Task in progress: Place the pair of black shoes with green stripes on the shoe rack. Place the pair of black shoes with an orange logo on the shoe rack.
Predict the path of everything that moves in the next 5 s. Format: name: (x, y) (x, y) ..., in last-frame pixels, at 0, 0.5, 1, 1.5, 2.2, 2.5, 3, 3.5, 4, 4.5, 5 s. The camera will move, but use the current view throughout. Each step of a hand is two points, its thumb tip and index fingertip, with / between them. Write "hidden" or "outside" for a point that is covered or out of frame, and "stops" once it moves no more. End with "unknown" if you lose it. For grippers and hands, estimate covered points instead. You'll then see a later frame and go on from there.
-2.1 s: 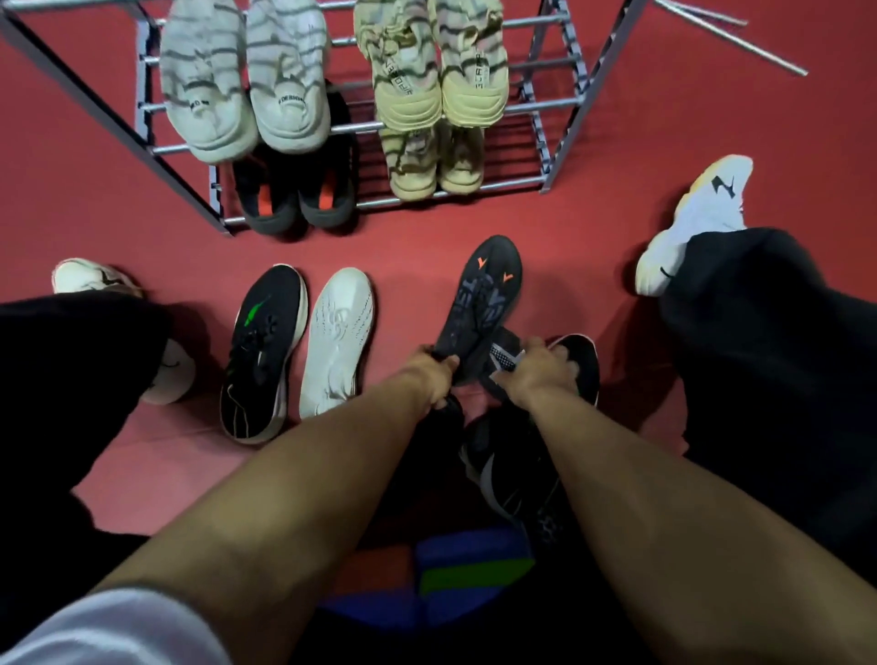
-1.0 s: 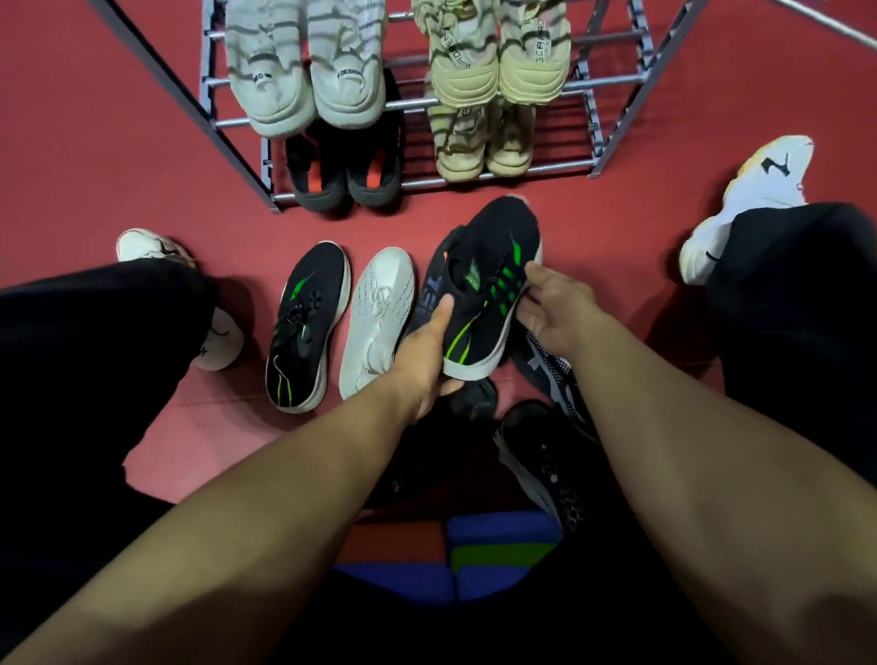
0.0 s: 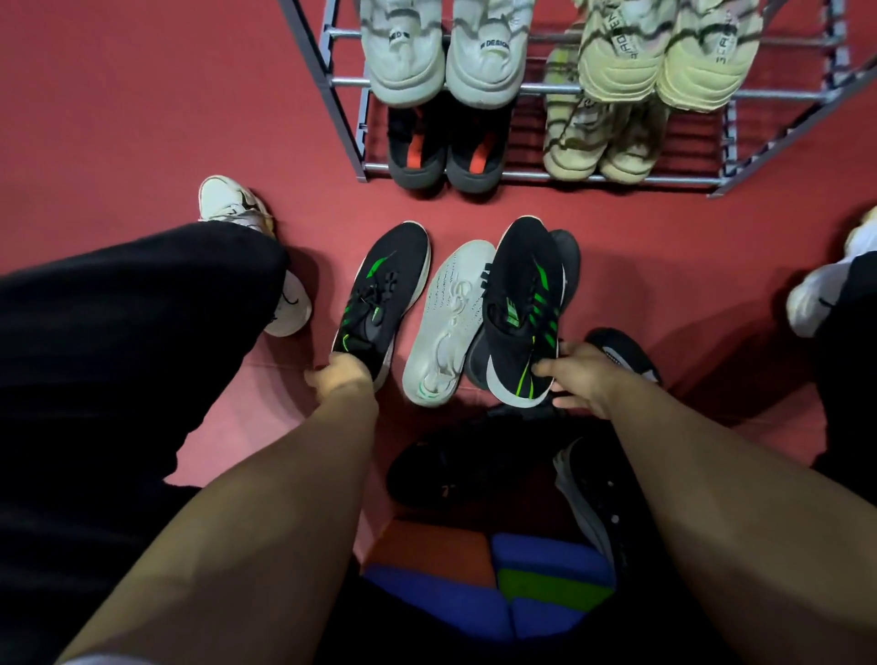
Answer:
black shoe with green stripes: (382, 304) (408, 295) (443, 227) outside outside outside outside stops
black shoe with green stripes: (523, 311) (522, 302) (572, 242) outside outside outside stops
black shoe with orange logo: (473, 455) (473, 455) (473, 455) (473, 455) (473, 455) (473, 455) (473, 455) (473, 455) (484, 454) (515, 340) (559, 292)
left hand: (335, 360)/(325, 367) (398, 314)/(400, 339) (415, 283)/(422, 286) (371, 46)/(382, 60) outside outside (498, 106)/(499, 95) (542, 366)/(547, 363) (486, 423)/(480, 401) (570, 308)/(579, 296) (548, 324)/(541, 356)
right hand: (533, 368)/(532, 357) (539, 340)/(533, 336) (607, 307)/(596, 302) (738, 94)/(763, 52) outside outside (605, 201)/(608, 178) (599, 412)/(596, 379) (580, 418)/(583, 392) (575, 361)/(581, 347) (580, 327)/(573, 343)

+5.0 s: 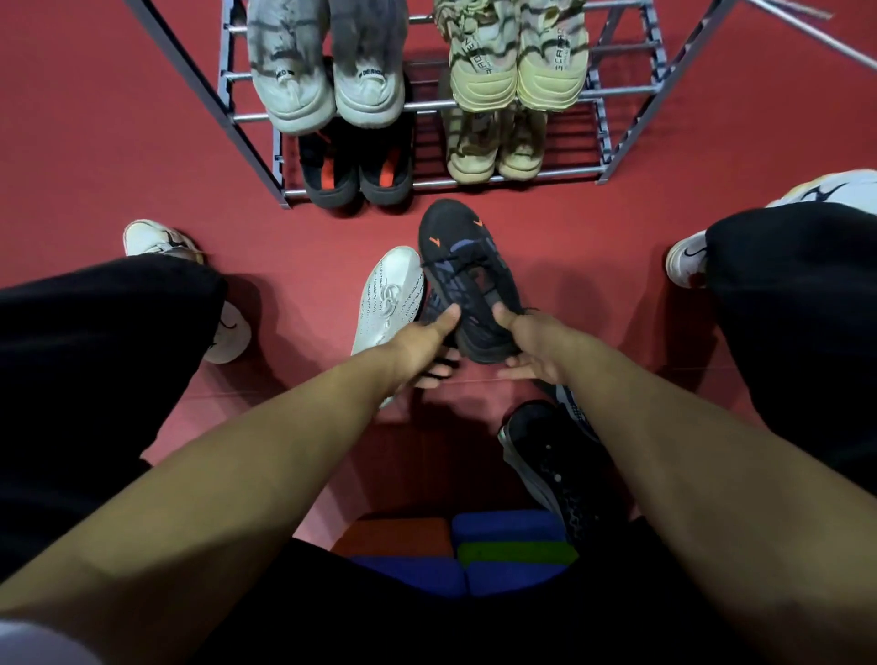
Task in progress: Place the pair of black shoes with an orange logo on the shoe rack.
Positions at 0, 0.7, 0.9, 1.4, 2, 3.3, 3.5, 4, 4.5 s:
black shoe with orange logo: (433, 299) (452, 301) (451, 301) (462, 265) (541, 180) outside outside outside outside
black shoe with orange logo: (469, 280) (394, 283) (393, 281) (385, 264) (412, 213) outside outside outside outside
left hand: (460, 308)/(463, 340) (373, 313)/(381, 330) (372, 313)/(379, 333) (362, 284)/(372, 299) (376, 252)/(385, 253) outside outside outside outside
right hand: (490, 307)/(492, 324) (452, 335)/(468, 348) (451, 342)/(460, 354) (474, 263)/(462, 282) (573, 230)/(581, 217) outside outside outside outside

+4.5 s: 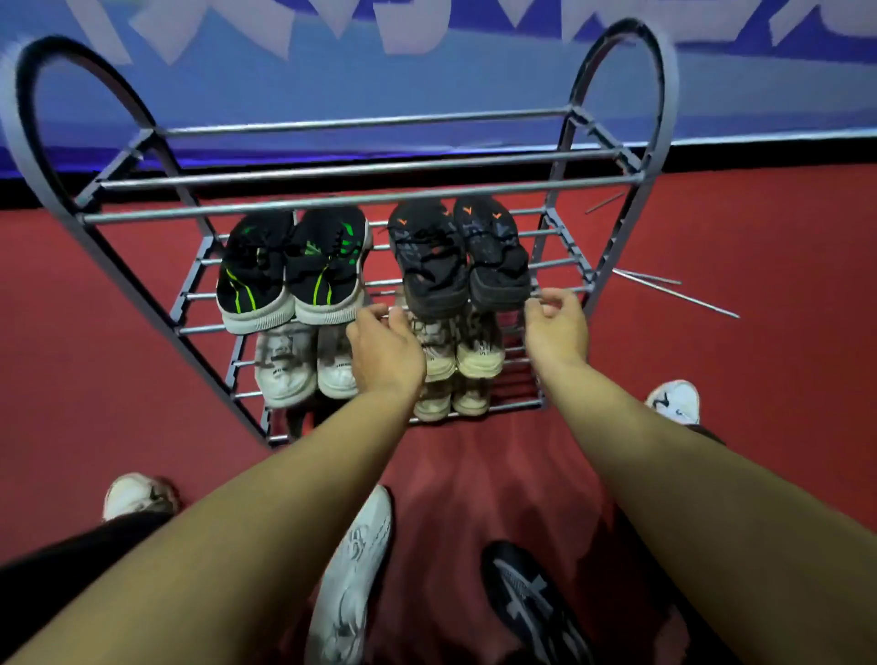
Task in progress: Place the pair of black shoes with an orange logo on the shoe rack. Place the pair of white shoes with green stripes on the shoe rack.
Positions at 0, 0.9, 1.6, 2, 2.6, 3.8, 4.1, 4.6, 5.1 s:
white shoe with green stripes: (351, 579) (351, 579) (351, 579) (351, 579) (350, 580) (303, 530) (270, 500) (143, 262) (148, 119)
white shoe with green stripes: hidden outside (471, 555) (437, 583) (436, 575) (385, 518) (385, 491) (333, 239) (255, 115)
black shoe with white pattern: (534, 606) (540, 624) (532, 546) (519, 554) (520, 580) stops
left hand: (392, 309)/(384, 314) outside (477, 581)/(468, 526) (446, 634)/(440, 609) (323, 636)/(326, 646) (294, 583)/(296, 547) (257, 573)/(260, 520) (130, 336)/(143, 307) (128, 172)/(151, 167)
right hand: (531, 300)/(537, 296) (552, 638)/(563, 617) (549, 561)/(569, 564) (544, 563)/(560, 570) (457, 643)/(478, 640) (422, 555)/(422, 550) (438, 545)/(419, 535) (401, 317)/(381, 305) (317, 159)/(308, 152)

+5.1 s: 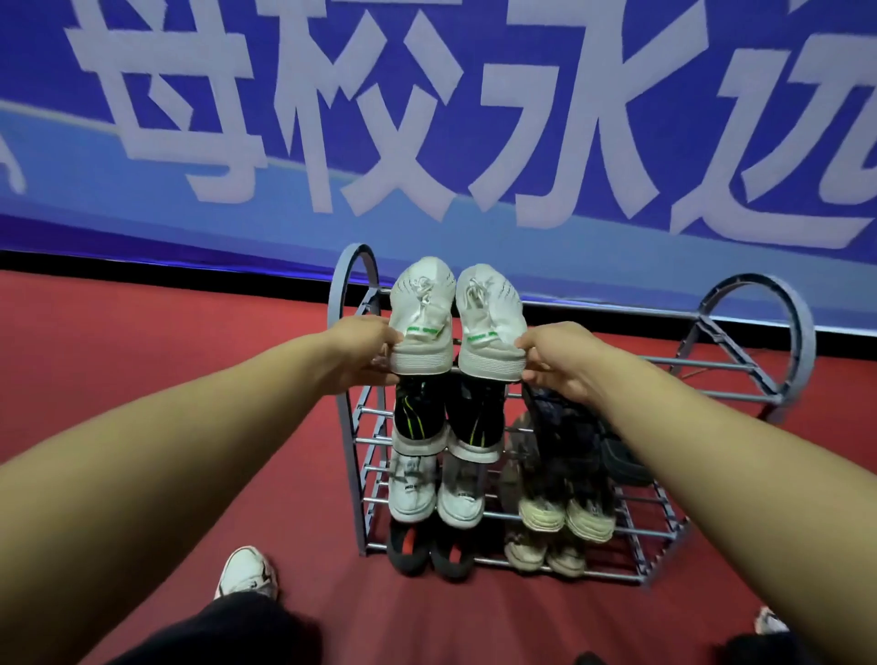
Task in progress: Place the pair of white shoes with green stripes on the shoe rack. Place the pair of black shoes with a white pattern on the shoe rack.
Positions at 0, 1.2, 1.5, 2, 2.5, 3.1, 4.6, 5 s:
left hand: (398, 343)/(410, 340) (415, 619)/(417, 602) outside outside outside outside outside outside
right hand: (518, 351)/(518, 349) (437, 662)/(435, 646) outside outside outside outside outside outside

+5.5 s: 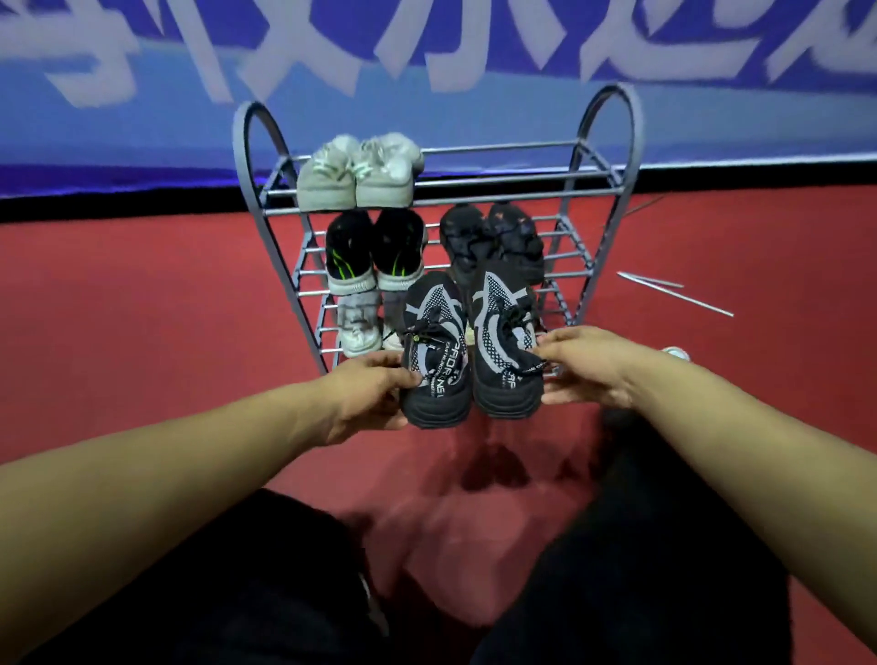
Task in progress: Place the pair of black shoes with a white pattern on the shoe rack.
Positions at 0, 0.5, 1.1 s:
black shoe with white pattern: (506, 339) (551, 174) (531, 171)
black shoe with white pattern: (436, 348) (484, 145) (482, 141)
left hand: (421, 382)/(426, 366) (465, 184)/(472, 179) (471, 173)/(472, 176)
right hand: (525, 352)/(526, 353) (574, 174)/(561, 177) (552, 155)/(548, 163)

